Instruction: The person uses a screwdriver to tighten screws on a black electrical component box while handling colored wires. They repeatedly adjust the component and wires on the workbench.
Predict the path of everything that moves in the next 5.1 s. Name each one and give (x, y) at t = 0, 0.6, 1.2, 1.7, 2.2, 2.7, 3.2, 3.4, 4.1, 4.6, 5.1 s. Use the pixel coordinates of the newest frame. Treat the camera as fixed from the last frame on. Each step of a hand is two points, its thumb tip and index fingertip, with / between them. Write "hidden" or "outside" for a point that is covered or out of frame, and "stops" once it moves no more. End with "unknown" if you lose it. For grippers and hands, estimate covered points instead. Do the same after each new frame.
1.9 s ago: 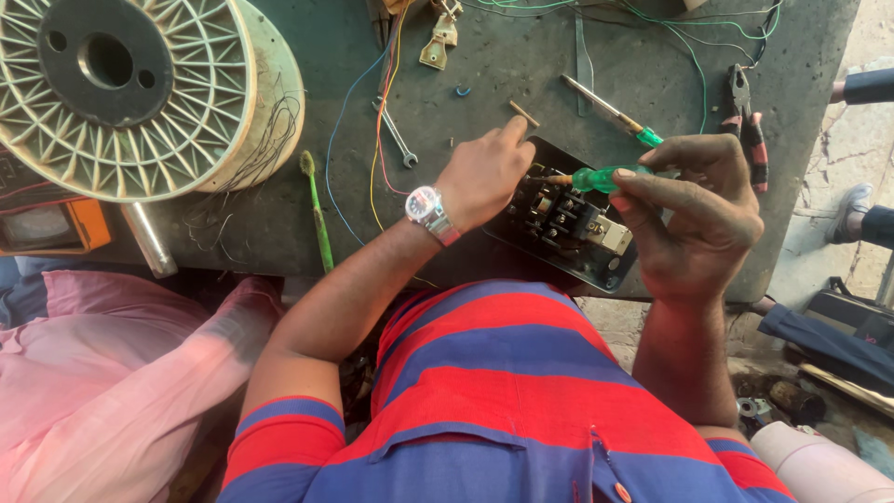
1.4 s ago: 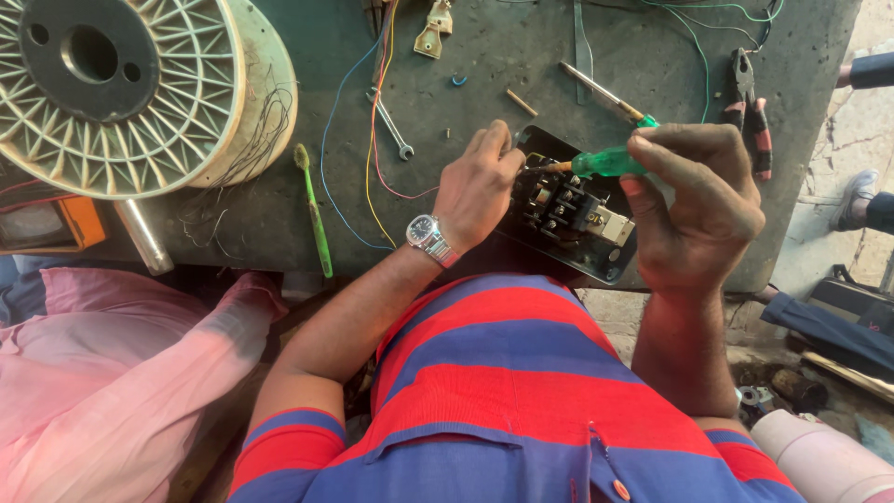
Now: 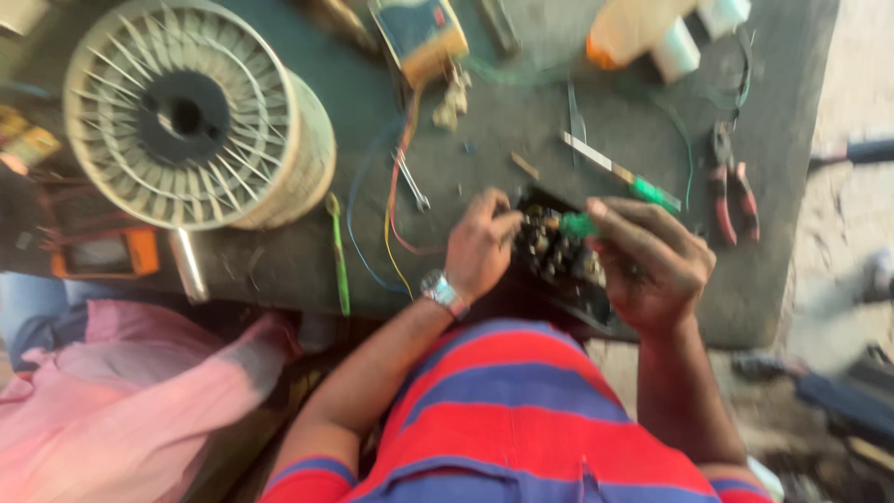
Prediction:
green-handled screwdriver: (574, 224) (565, 220) (580, 218) (581, 205) (585, 221) (585, 223) (580, 229) (580, 225) (568, 227) (573, 222) (587, 216)
yellow wire: (387, 231) (387, 231) (387, 231) (387, 231) (387, 231) (387, 231) (387, 231) (387, 231) (387, 231) (387, 231) (406, 249)
black electrical component box: (562, 260) (563, 258) (576, 251) (580, 253) (578, 253) (578, 253) (578, 255) (573, 256) (580, 253) (561, 264) (561, 264)
left hand: (516, 229)/(520, 219) (515, 227)/(518, 213) (513, 226)/(524, 211) (517, 229)/(526, 213) (519, 228)/(525, 211) (517, 228)/(526, 212) (517, 227)/(525, 212) (516, 229)/(524, 212) (518, 230)/(529, 210) (425, 278)/(428, 268) (472, 340)/(475, 332)
right hand: (589, 225)/(596, 197) (585, 213)/(587, 181) (600, 211)/(598, 191) (603, 196)/(600, 170) (609, 215)/(605, 189) (609, 221)/(598, 197) (610, 224)/(594, 207) (600, 215)/(597, 200) (590, 215)/(581, 211) (616, 211)/(608, 177) (603, 207)/(620, 177)

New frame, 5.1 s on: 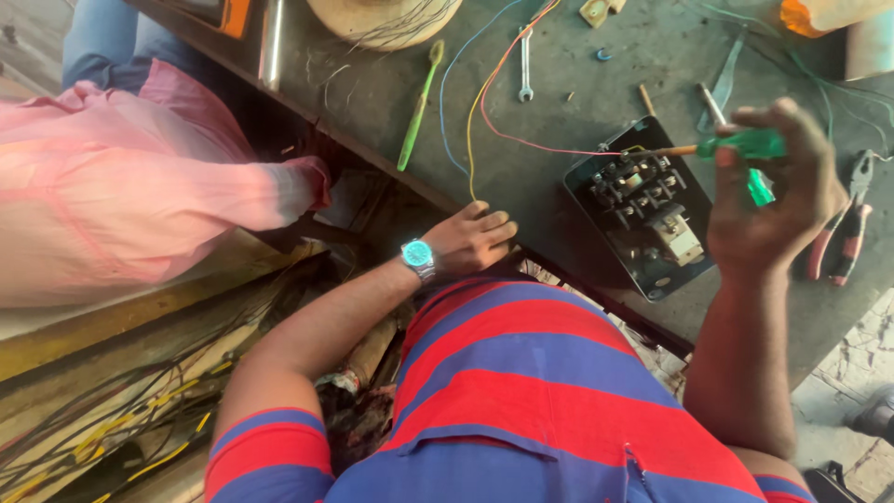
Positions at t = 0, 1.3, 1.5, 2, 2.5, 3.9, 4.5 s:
green-handled screwdriver: (708, 148) (800, 189) (694, 159) (651, 152) (714, 165) (684, 145) (681, 145)
yellow wire: (469, 147) (482, 73) (492, 69) (480, 72) (482, 91) (469, 92) (468, 95)
left hand: (499, 252)/(505, 246) (614, 145)/(615, 141) (616, 143)/(622, 134) (608, 156)/(618, 138) (603, 154)/(597, 155) (591, 159)/(598, 156) (591, 165)/(599, 158)
right hand: (734, 144)/(774, 114) (788, 164)/(851, 117) (653, 150)/(663, 143) (632, 148)/(652, 150) (806, 213)/(820, 179) (712, 160)/(743, 140) (726, 154)/(740, 137)

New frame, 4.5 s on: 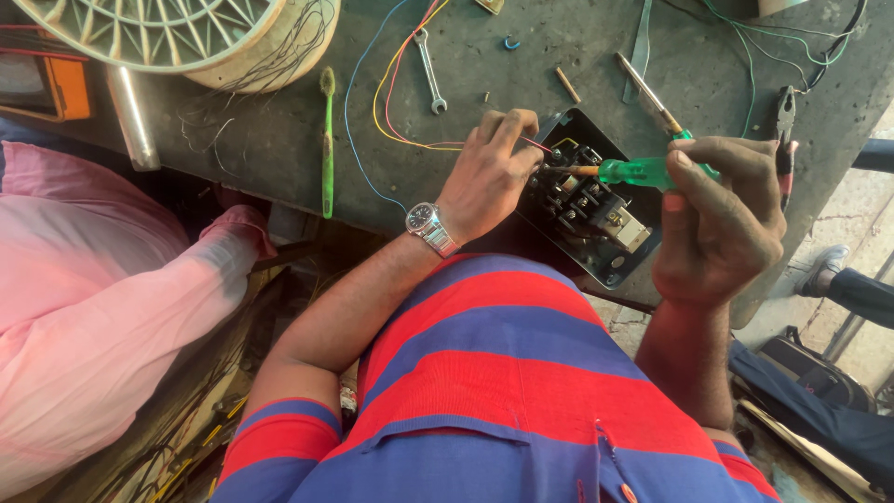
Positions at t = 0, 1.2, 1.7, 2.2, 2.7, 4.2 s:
yellow wire: (380, 129) (381, 131) (383, 133) (390, 136) (398, 138) (392, 133)
right hand: (658, 177)/(669, 160) (667, 183)/(694, 146) (661, 187)/(699, 140) (670, 186)/(697, 149) (679, 175)/(700, 142) (657, 187)/(682, 161)

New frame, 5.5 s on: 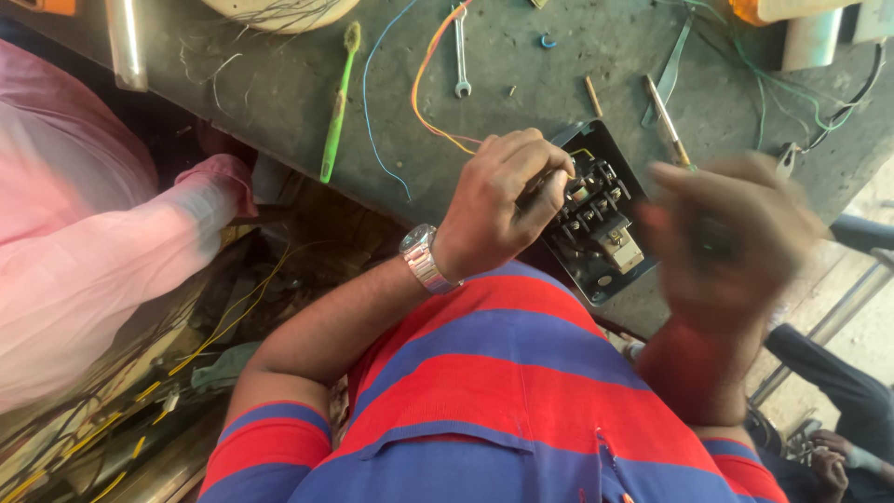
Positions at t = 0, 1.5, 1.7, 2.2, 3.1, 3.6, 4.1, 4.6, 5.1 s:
green-handled screwdriver: (710, 238) (662, 264) (667, 262) (696, 241) (646, 231) (764, 259) (731, 258) stops
yellow wire: (416, 112) (452, 135) (454, 133) (475, 122) (428, 102) (398, 85) (397, 84) stops
left hand: (560, 180)/(561, 175) (589, 237)/(595, 225) (588, 231)/(595, 218) (591, 234)/(594, 224) (591, 209)/(603, 185) (547, 187)/(543, 186) (546, 173)/(544, 169) (536, 173)/(538, 172) (535, 174)/(543, 169)
right hand: (642, 200)/(669, 167) (618, 212)/(627, 209) (626, 220)/(633, 202) (627, 240)/(618, 219) (619, 185)/(627, 183) (736, 204)/(735, 195) (699, 206)/(702, 200) (693, 206)/(693, 206) (693, 205)/(697, 198)

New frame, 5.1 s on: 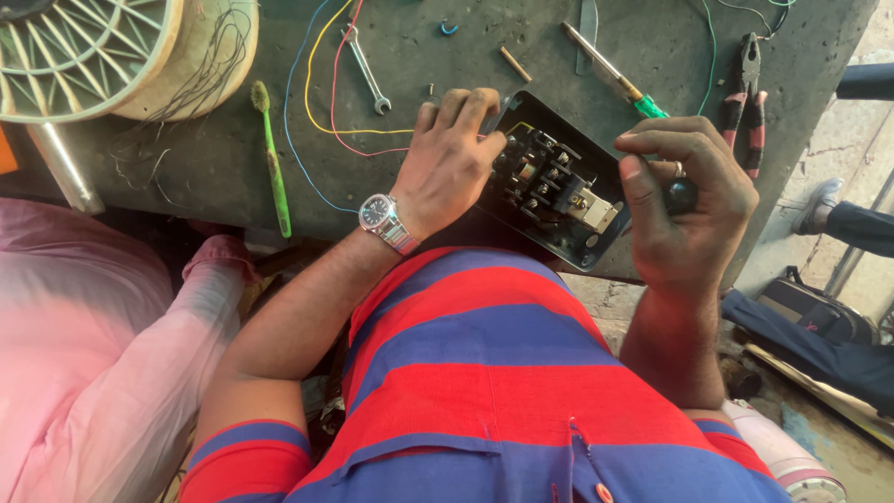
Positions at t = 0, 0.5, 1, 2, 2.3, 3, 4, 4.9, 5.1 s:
green-handled screwdriver: (679, 194) (676, 194) (559, 152) (652, 99) (654, 98) (609, 114) (634, 96) stops
black electrical component box: (556, 183) (557, 182) (542, 193) (557, 192) (556, 192) (545, 211) (557, 196) stops
left hand: (485, 158)/(490, 151) (481, 155)/(498, 148) (494, 153)/(498, 149) (487, 161)/(494, 148) (484, 160)/(493, 149) (474, 166)/(476, 135) (482, 163)/(487, 157) stops
right hand: (630, 153)/(631, 145) (607, 156)/(610, 142) (531, 154)/(527, 139) (533, 147)/(522, 133) (534, 148)/(520, 138) (516, 139)/(522, 140) (521, 149)/(515, 139) (524, 144)/(519, 130) (523, 145)/(521, 127)

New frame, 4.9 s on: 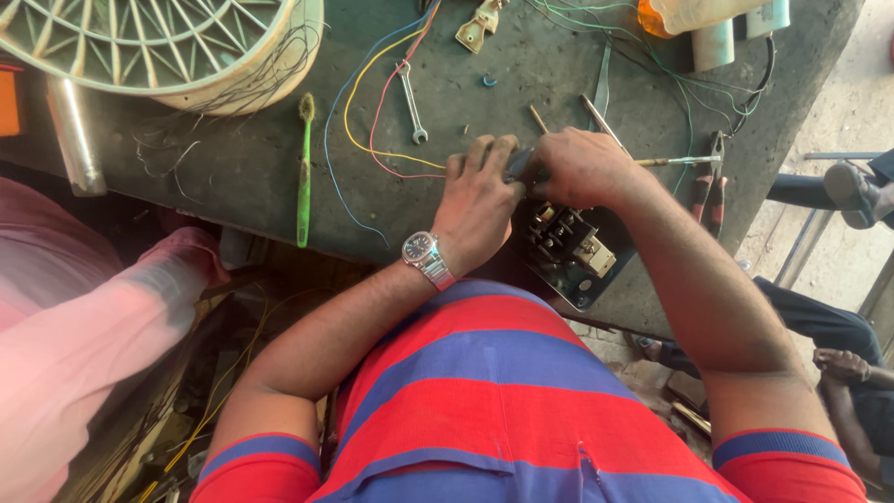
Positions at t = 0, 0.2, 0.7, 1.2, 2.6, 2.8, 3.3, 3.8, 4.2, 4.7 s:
green-handled screwdriver: (643, 162) (643, 163) (643, 166) (642, 168) (644, 171) (644, 172) (735, 205) (619, 224) (605, 222) (600, 219)
yellow wire: (352, 141) (353, 143) (356, 143) (358, 150) stops
left hand: (501, 203)/(511, 199) (505, 201)/(514, 198) (508, 200)/(513, 191) (510, 200)/(511, 187) (507, 202)/(525, 176) (504, 202)/(525, 176) (507, 201)/(517, 198) stops
right hand: (540, 193)/(535, 180) (539, 194)/(536, 178) (540, 193)/(536, 180) (541, 192)/(544, 179) (540, 197)/(532, 183) (539, 196)/(531, 184) (658, 180)/(659, 164) (744, 225)/(705, 214) (714, 228)/(689, 216) (682, 231)/(670, 203)

